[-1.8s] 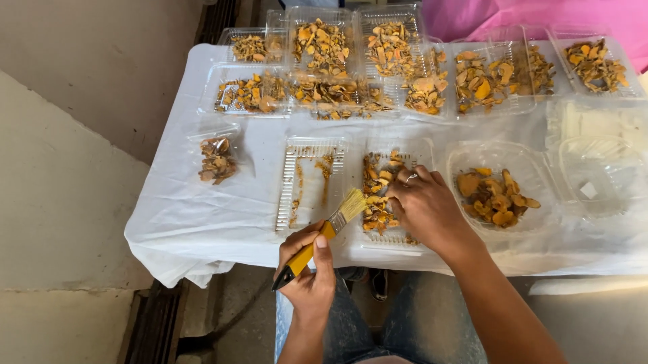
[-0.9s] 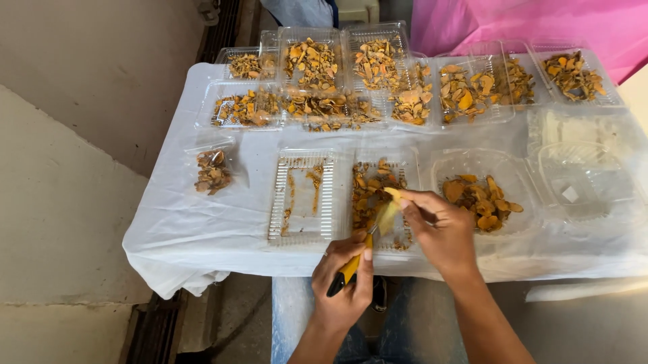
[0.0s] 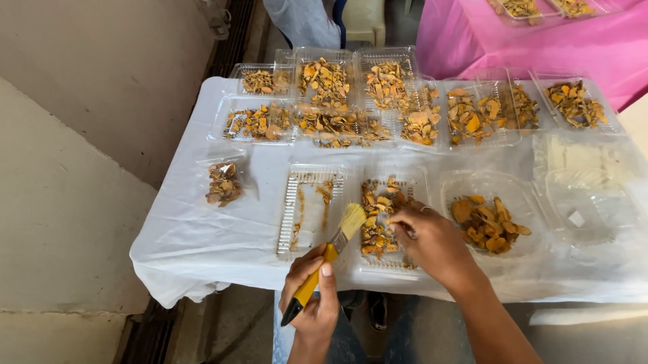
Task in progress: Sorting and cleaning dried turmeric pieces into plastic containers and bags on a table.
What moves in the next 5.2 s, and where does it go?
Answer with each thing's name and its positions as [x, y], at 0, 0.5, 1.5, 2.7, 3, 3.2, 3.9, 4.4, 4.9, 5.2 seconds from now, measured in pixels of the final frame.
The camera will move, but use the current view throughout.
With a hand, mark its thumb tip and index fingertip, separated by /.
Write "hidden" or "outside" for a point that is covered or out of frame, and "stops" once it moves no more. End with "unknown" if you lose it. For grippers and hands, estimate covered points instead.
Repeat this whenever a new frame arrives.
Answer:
yellow-handled paintbrush: [326, 260] [386, 264] [362, 270] [348, 265] [373, 266] [373, 277] [347, 264] [329, 265] [348, 270] [368, 276]
dried turmeric slice: [389, 221] [414, 216] [402, 220] [399, 213] [409, 213] [405, 217] [490, 209] hidden hidden hidden
dried turmeric slice: hidden hidden hidden hidden hidden hidden hidden hidden [382, 212] [395, 213]
left hand: [328, 269]/[321, 261] [391, 277]/[388, 269] [366, 282]/[363, 272] [351, 278]/[343, 262] [378, 277]/[378, 267] [383, 295]/[377, 284] [354, 272]/[351, 262] [335, 275]/[331, 264] [352, 285]/[346, 270] [374, 288]/[373, 277]
right hand: [394, 229]/[388, 222] [412, 227]/[412, 213] [405, 232]/[403, 219] [408, 220]/[399, 208] [415, 223]/[415, 209] [405, 230]/[406, 214] [498, 217]/[507, 211] [373, 224]/[369, 220] [388, 223]/[385, 209] [403, 225]/[402, 213]

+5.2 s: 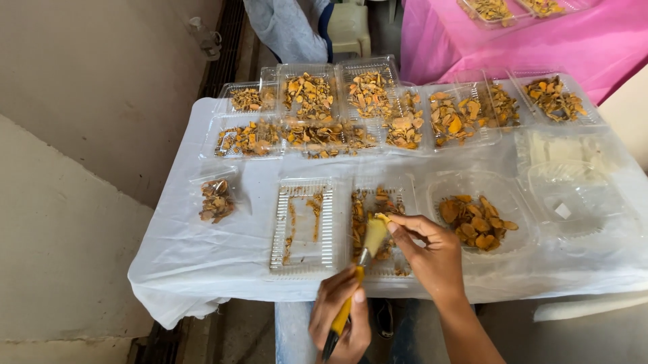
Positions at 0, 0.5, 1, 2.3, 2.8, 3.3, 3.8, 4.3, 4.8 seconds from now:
yellow-handled paintbrush: [355, 280] [359, 280] [332, 273] [360, 278] [337, 272] [331, 273] [343, 276] [365, 265] [365, 277]
dried turmeric slice: [382, 217] [390, 222] [445, 206] hidden hidden hidden hidden hidden hidden
dried turmeric slice: hidden hidden hidden [403, 230] [440, 210] hidden hidden hidden hidden
dried turmeric slice: hidden hidden hidden [375, 214] [375, 214] [373, 220] [385, 222] [398, 218] [403, 216]
left hand: [361, 292]/[361, 281] [364, 293]/[364, 280] [335, 282]/[332, 272] [367, 285]/[366, 275] [339, 281]/[339, 269] [332, 282]/[330, 269] [348, 294]/[339, 279] [370, 277]/[368, 264] [370, 285]/[372, 276]
right hand: [390, 228]/[388, 217] [391, 234]/[391, 221] [442, 214]/[443, 209] [405, 239]/[404, 226] [439, 224]/[439, 205] [384, 220]/[386, 226] [386, 232]/[383, 219] [391, 233]/[401, 205] [406, 232]/[418, 205]

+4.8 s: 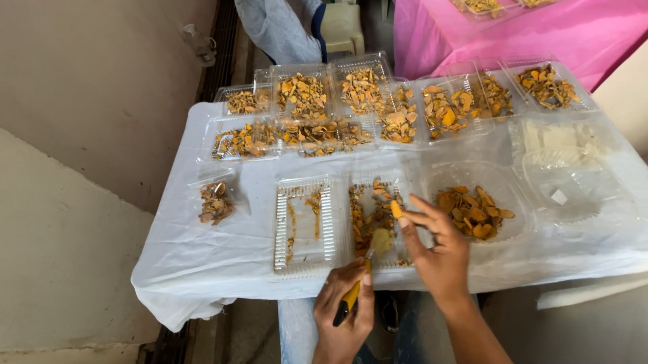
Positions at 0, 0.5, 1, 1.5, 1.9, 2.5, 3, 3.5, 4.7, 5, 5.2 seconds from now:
yellow-handled paintbrush: [362, 272] [336, 268] [332, 267] [356, 259] [334, 262] [344, 255] [328, 261] [328, 267] [320, 271] [332, 268] [338, 264]
small dried turmeric piece: hidden hidden [383, 204] [394, 211] [386, 221] [393, 224] [446, 204] hidden hidden hidden hidden
left hand: [367, 279]/[369, 271] [339, 276]/[338, 265] [335, 276]/[330, 264] [360, 265]/[357, 258] [337, 271]/[333, 261] [349, 260]/[345, 253] [331, 269]/[325, 257] [329, 275]/[325, 262] [323, 279]/[318, 270] [334, 276]/[330, 266] [340, 272]/[337, 262]
right hand: [401, 226]/[412, 199] [397, 214]/[396, 203] [385, 211]/[383, 204] [398, 218]/[392, 208] [391, 225]/[390, 211] [393, 231]/[396, 219] [450, 214]/[447, 200] [386, 226]/[384, 221] [398, 223]/[384, 218] [388, 224]/[390, 221] [393, 223]/[392, 218]

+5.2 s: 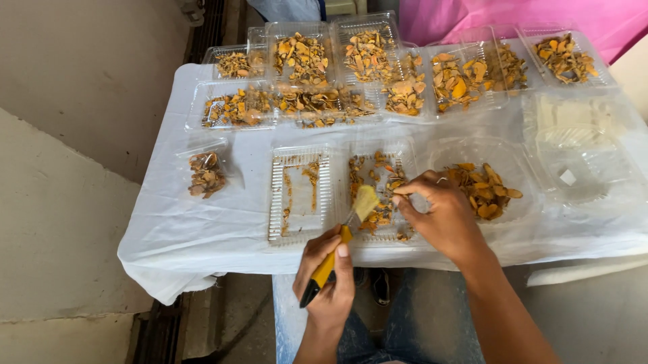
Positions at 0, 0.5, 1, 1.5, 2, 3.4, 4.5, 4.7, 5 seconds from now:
yellow-handled paintbrush: [341, 242] [317, 245] [319, 246] [352, 254] [328, 242] [340, 245] [309, 238] [302, 241] [303, 240]
small dried turmeric piece: hidden hidden [374, 207] [393, 195] [472, 193] hidden hidden hidden hidden
dried turmeric slice: hidden hidden hidden hidden hidden [391, 202] [460, 189] hidden hidden
left hand: [344, 250]/[339, 240] [319, 253]/[315, 243] [322, 255]/[316, 244] [354, 258]/[352, 254] [332, 250]/[325, 239] [345, 252]/[340, 243] [309, 242]/[305, 232] [302, 246]/[299, 235] [303, 245]/[300, 234]
right hand: [397, 200]/[396, 194] [378, 221]/[380, 224] [381, 210]/[383, 209] [399, 200]/[396, 196] [477, 196]/[476, 186] [396, 206]/[394, 198] [466, 199]/[463, 184] [396, 220]/[395, 217] [389, 217]/[389, 209]

